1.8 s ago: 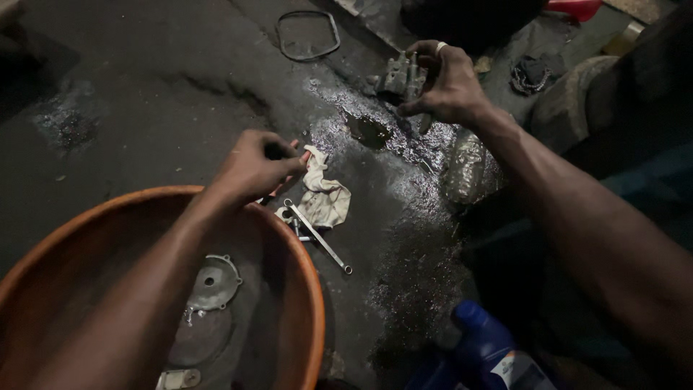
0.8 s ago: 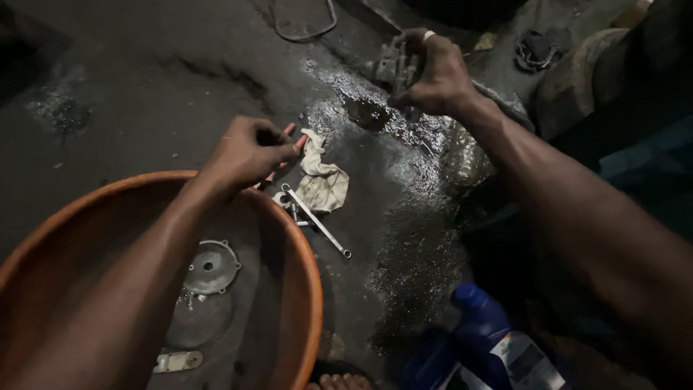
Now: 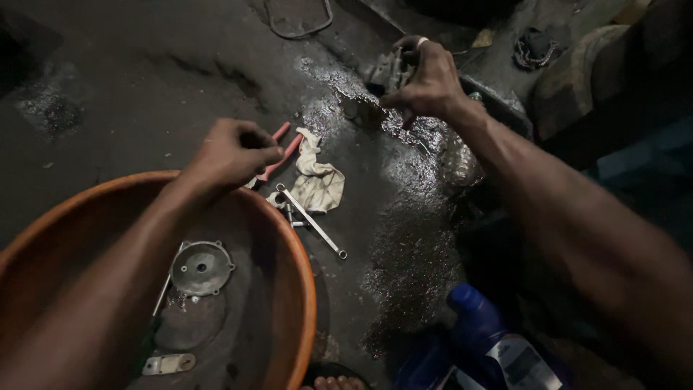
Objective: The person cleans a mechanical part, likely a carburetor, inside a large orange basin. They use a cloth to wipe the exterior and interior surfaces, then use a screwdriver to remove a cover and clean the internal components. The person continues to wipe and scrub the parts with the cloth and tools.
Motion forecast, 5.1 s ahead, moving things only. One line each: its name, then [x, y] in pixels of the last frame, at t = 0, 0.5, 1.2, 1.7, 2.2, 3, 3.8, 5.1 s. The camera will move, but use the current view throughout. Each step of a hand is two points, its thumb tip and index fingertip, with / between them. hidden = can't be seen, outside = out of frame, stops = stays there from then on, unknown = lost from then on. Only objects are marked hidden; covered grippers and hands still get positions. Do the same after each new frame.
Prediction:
grimy metal carburetor body: [392, 71] [387, 74] [386, 72] [380, 77] [364, 97] [387, 71] [387, 76] [366, 113]
green-handled screwdriver: [155, 316] [155, 316] [155, 316] [155, 316] [117, 289] [310, 257] stops
left hand: [280, 154]/[273, 150] [274, 159]/[267, 156] [250, 171]/[244, 165] [176, 267]/[164, 249] [135, 268]/[115, 265] [281, 183]/[273, 181] [166, 222]/[166, 218] [160, 234]/[157, 229]
right hand: [385, 99]/[400, 49] [377, 97]/[391, 51] [375, 96]/[393, 49] [377, 103]/[393, 52] [360, 120]/[377, 74] [375, 102]/[403, 53] [378, 98]/[400, 49] [383, 80]/[382, 71]

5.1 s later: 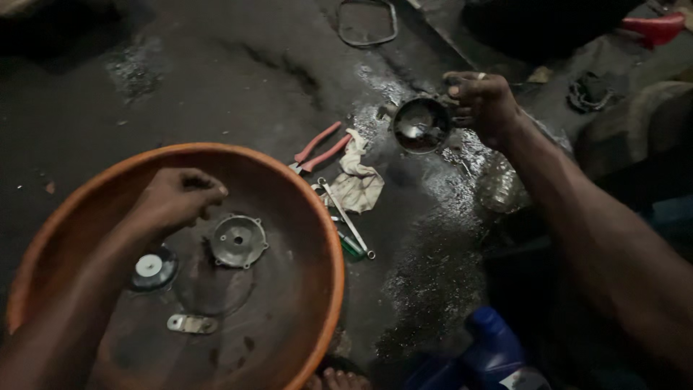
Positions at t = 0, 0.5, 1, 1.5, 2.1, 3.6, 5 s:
grimy metal carburetor body: [428, 119] [270, 236] [249, 271] [240, 259] [252, 281] [240, 273] [241, 272]
long silver ring wrench: [346, 218] [346, 218] [346, 218] [346, 218] [346, 218] [359, 184] [372, 190]
dirty white cloth: [356, 179] [356, 179] [356, 179] [356, 179] [345, 171] [342, 178] [295, 180]
left hand: [222, 196]/[218, 192] [201, 214]/[201, 213] [220, 235]/[204, 229] [192, 221]/[187, 224] [234, 263]/[208, 267] [236, 240]/[238, 227] [258, 212]/[263, 208]
right hand: [453, 90]/[451, 83] [280, 223]/[242, 189] [261, 275]/[236, 242] [280, 319]/[232, 286] [337, 202]/[332, 187] [328, 191]/[333, 193] [338, 199]/[357, 190]

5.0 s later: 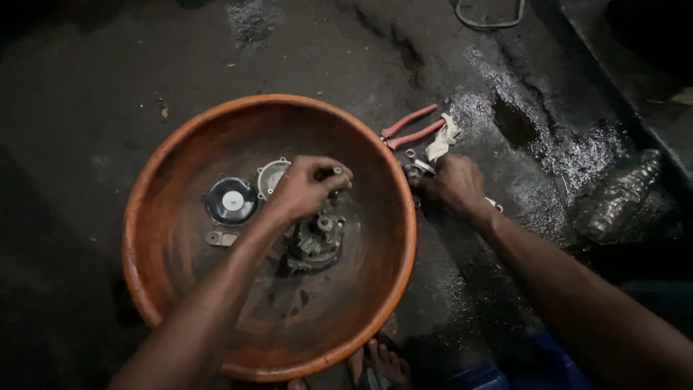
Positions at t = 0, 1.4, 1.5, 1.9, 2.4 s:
long silver ring wrench: [455, 181] [387, 192] [398, 195] [382, 236] [381, 230]
left hand: [345, 179]/[349, 176] [341, 187]/[345, 178] [337, 193]/[349, 178] [332, 196]/[344, 176] [342, 192]/[345, 181]
right hand: [418, 182]/[439, 178] [376, 186]/[355, 165] [369, 192]/[347, 167] [352, 200]/[345, 180] [353, 182]/[343, 177]

